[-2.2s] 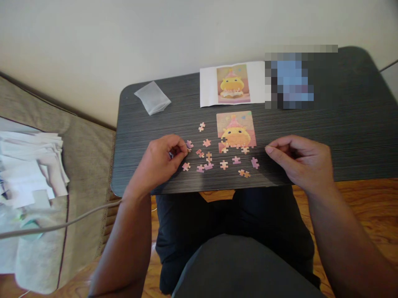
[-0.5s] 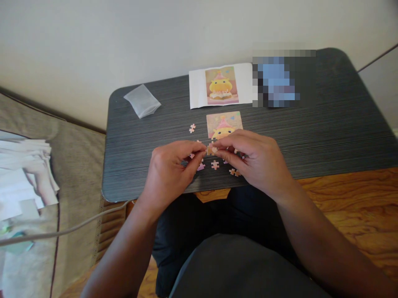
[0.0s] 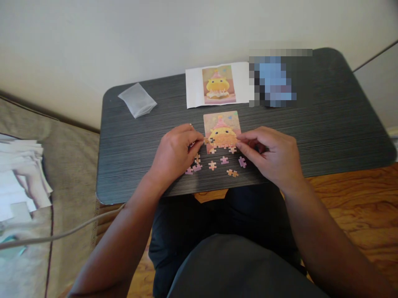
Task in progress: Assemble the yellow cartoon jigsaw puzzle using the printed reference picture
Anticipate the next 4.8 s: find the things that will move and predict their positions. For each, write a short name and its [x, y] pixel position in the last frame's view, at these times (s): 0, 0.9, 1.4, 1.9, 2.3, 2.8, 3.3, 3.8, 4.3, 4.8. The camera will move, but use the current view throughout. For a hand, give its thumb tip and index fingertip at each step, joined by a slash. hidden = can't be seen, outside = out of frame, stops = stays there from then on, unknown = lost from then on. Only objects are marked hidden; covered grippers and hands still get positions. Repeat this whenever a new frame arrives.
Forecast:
orange-tan jigsaw piece: [207, 141] [210, 139] [182, 151] [178, 157] stops
pink and cream jigsaw piece: [189, 155] [189, 155] [189, 155] [189, 155] [189, 155] [189, 155] [188, 157] [189, 155] [187, 152] [185, 148]
left hand: [200, 141]/[204, 146] [204, 140]/[207, 146] [179, 155]/[180, 156] [175, 162]/[175, 160] [175, 163]/[176, 160] [186, 159]/[192, 150] [185, 156]/[190, 156] [187, 157]/[189, 154] [184, 152]/[186, 149] [183, 150]/[184, 146]
right hand: [240, 145]/[237, 141] [242, 144]/[239, 143] [246, 140]/[246, 141] [249, 138]/[250, 139] [248, 138]/[248, 139] [248, 139]/[248, 139] [248, 139]/[248, 139] [247, 139]/[248, 140] [246, 139]/[247, 141] [238, 130]/[237, 130]

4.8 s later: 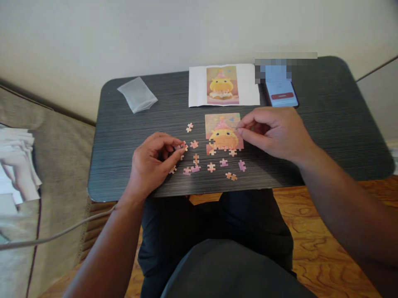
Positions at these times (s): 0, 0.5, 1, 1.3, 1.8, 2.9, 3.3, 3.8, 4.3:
pink and cream jigsaw piece: [184, 147] [196, 103] [191, 106] [192, 107] [192, 107] [187, 102] [190, 105] [191, 107] [193, 109]
left hand: [182, 149]/[184, 145] [195, 107]/[195, 103] [191, 109]/[190, 105] [191, 110]/[191, 105] [192, 110]/[191, 105] [187, 106]/[186, 100] [190, 108]/[189, 104] [192, 110]/[191, 106] [193, 112]/[192, 107]
right hand: [240, 132]/[240, 133] [237, 109]/[234, 112] [240, 109]/[237, 110] [238, 109]/[237, 111] [238, 110]/[239, 114] [250, 106]/[249, 110] [248, 107]/[247, 112] [245, 106]/[247, 112] [245, 106]/[247, 111]

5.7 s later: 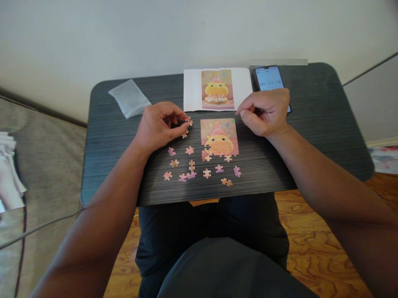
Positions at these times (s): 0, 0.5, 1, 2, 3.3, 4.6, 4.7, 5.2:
pink and cream jigsaw piece: [190, 122] [188, 125] [188, 126] [184, 119] [181, 127] hidden hidden hidden
pale cream jigsaw piece: [207, 173] [207, 173] [207, 173] [210, 169] [211, 174] [221, 154] stops
left hand: [190, 126]/[189, 121] [188, 128]/[188, 124] [190, 128]/[188, 125] [185, 122]/[182, 118] [182, 130]/[181, 127] [201, 145]/[206, 144] stops
right hand: [240, 113]/[242, 119] [214, 173]/[210, 172] [212, 174]/[210, 172] [212, 170]/[211, 169] [211, 175]/[214, 172] [224, 158]/[217, 153] stops

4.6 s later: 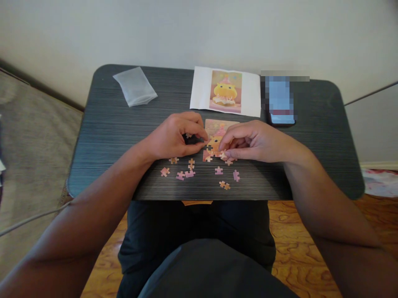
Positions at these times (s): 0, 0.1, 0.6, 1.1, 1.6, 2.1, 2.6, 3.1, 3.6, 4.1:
pale cream jigsaw piece: [224, 156] [223, 156] [222, 155] [220, 154] [221, 152] [219, 154] [217, 157] [217, 158] [213, 158] [213, 159]
left hand: [204, 144]/[209, 144] [204, 145]/[209, 144] [206, 145]/[209, 145] [204, 137]/[206, 139] [207, 140]/[208, 143] [210, 151]/[216, 151] [211, 153]/[214, 155] [212, 153]/[211, 156] stops
right hand: [227, 161]/[220, 154] [227, 161]/[220, 155] [225, 160]/[222, 153] [223, 162]/[222, 158] [223, 159]/[220, 151] [223, 161]/[217, 155] [221, 162]/[215, 158] [220, 164]/[215, 159] [216, 164]/[214, 161] [217, 164]/[217, 161]

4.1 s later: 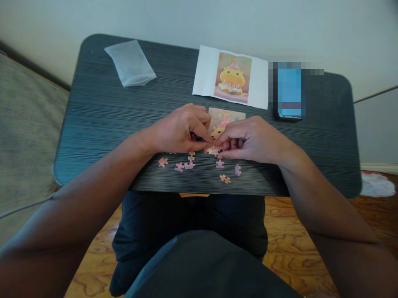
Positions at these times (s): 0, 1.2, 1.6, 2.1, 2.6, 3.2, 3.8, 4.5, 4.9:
right hand: [219, 157]/[220, 153] [219, 152]/[221, 155] [232, 135]/[240, 139] [238, 132]/[245, 133] [239, 133]/[249, 135] [238, 136]/[248, 138] stops

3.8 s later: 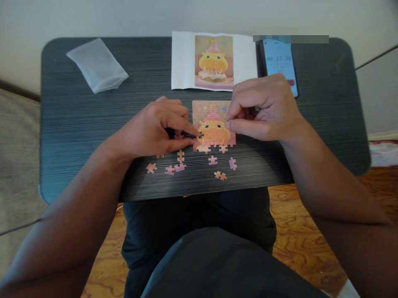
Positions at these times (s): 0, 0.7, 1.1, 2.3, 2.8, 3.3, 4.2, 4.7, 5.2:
left hand: [196, 141]/[201, 142] [197, 142]/[202, 141] [194, 136]/[195, 141] [183, 121]/[182, 123] [183, 124]/[182, 125] [168, 124]/[169, 121] [179, 144]/[181, 137] [179, 145]/[172, 142] [186, 141]/[183, 137]
right hand: [226, 127]/[238, 128] [225, 129]/[237, 128] [226, 130]/[238, 131] [225, 134]/[238, 134] [220, 146]/[228, 146] [225, 133]/[234, 136] [225, 132]/[235, 134] stops

